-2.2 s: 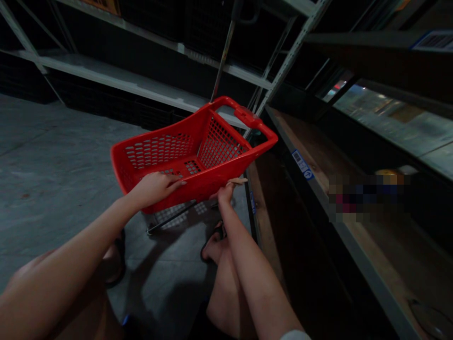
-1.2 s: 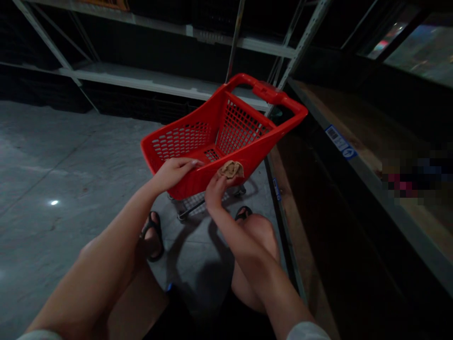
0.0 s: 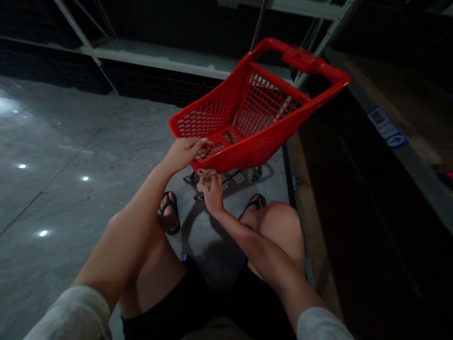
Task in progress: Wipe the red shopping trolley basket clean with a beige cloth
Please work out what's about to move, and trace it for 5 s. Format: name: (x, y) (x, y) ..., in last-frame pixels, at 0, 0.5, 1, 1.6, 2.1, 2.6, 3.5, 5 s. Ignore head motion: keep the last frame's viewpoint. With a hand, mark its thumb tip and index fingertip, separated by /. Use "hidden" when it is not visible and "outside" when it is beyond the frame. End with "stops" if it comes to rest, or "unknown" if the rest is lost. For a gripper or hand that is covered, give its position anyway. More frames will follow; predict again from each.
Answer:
red shopping trolley: (249, 119) (243, 120) (228, 122) (238, 121) (246, 131) (252, 145) (264, 173) (253, 208)
beige cloth: (205, 178) (204, 175) (201, 151) (181, 150) (217, 187) (209, 195) (231, 180) (186, 185)
left hand: (205, 139)/(208, 148) (196, 140)/(200, 148) (194, 161)/(199, 145) (188, 157)/(180, 138) (229, 201)/(222, 184) (217, 205)/(213, 189) (233, 195)/(239, 177) (193, 191)/(189, 174)
right hand: (209, 186)/(204, 179) (207, 182)/(202, 179) (212, 138)/(201, 135) (205, 158)/(202, 156) (221, 164)/(220, 172) unknown

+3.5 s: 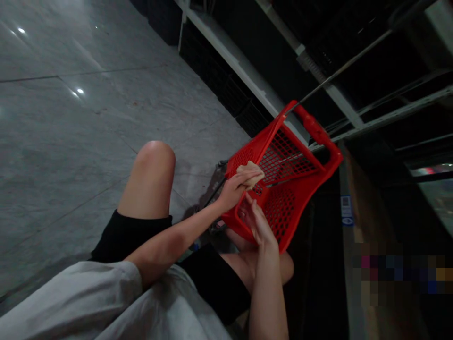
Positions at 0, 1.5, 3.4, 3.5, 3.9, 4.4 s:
red shopping trolley: (275, 181) (259, 195) (260, 187) (261, 187) (263, 183) (263, 182)
beige cloth: (251, 173) (219, 156) (218, 141) (211, 161) (228, 151) (230, 149)
left hand: (244, 183)/(258, 173) (219, 163)/(227, 150) (221, 146)/(226, 144) (213, 157)/(218, 159) (230, 167)/(238, 158) (232, 180)/(240, 167)
right hand: (253, 197)/(242, 191) (240, 181)/(234, 168) (238, 181)/(242, 167) (238, 181)/(242, 167) (242, 181)/(242, 167) (242, 181)/(241, 168)

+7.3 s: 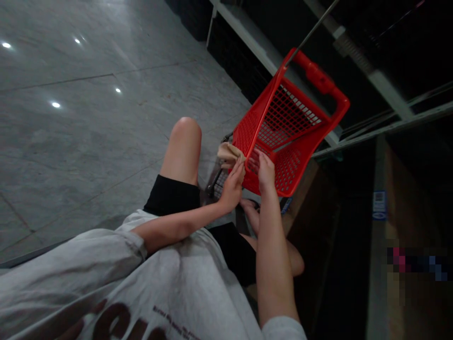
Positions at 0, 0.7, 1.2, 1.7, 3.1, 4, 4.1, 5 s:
red shopping trolley: (283, 132) (292, 139) (293, 136) (300, 137) (295, 137) (288, 137) (291, 139) (293, 150)
beige cloth: (229, 155) (272, 205) (252, 187) (247, 188) (271, 195) (268, 181) (256, 182) (266, 178)
left hand: (236, 181)/(243, 164) (257, 192)/(265, 188) (259, 180)/(255, 179) (261, 180)/(257, 179) (281, 188)/(276, 187) (250, 179)/(238, 176) (251, 176)/(235, 174) (267, 163)/(256, 164)
right hand: (260, 151)/(253, 150) (277, 209)/(280, 208) (246, 185)/(254, 184) (245, 184)/(250, 185) (265, 194)/(272, 192) (261, 182)/(267, 176) (250, 183)/(254, 178) (260, 177)/(275, 175)

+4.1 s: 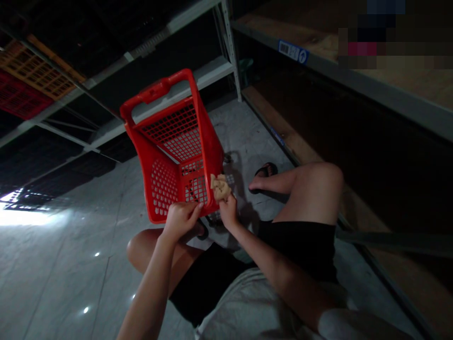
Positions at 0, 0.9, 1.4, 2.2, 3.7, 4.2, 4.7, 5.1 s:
red shopping trolley: (177, 151) (189, 150) (196, 151) (192, 156) (204, 159) (201, 164) (200, 161) (199, 159)
beige cloth: (220, 187) (215, 181) (223, 183) (220, 150) (248, 153) (267, 127) (281, 123) (252, 186)
left hand: (201, 204)/(198, 215) (187, 188)/(196, 188) (188, 188)/(197, 192) (196, 164)/(202, 167) (214, 154)/(215, 167) (216, 157)/(217, 167) stops
right hand: (218, 196)/(216, 188) (213, 187)/(214, 170) (216, 191)/(219, 181) (214, 155)/(215, 148) (242, 153)/(232, 148) (261, 137)/(249, 127) (273, 145)/(276, 125) (249, 185)/(248, 172)

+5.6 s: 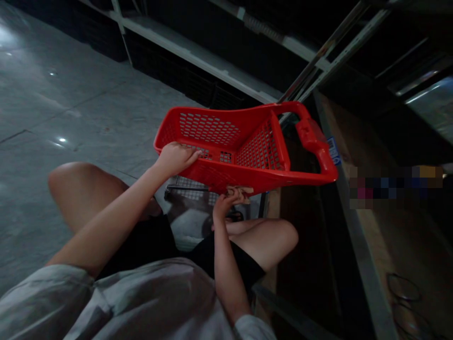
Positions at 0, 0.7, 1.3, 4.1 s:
red shopping trolley: (239, 151) (241, 153) (250, 158) (248, 160)
beige cloth: (240, 194) (221, 192) (203, 196) (216, 199)
left hand: (200, 152)/(191, 157) (191, 159)/(185, 166) (199, 166)/(191, 171) (197, 167)/(187, 177)
right hand: (227, 195)/(234, 186) (212, 193)/(208, 188) (201, 199)/(196, 196) (215, 199)/(209, 193)

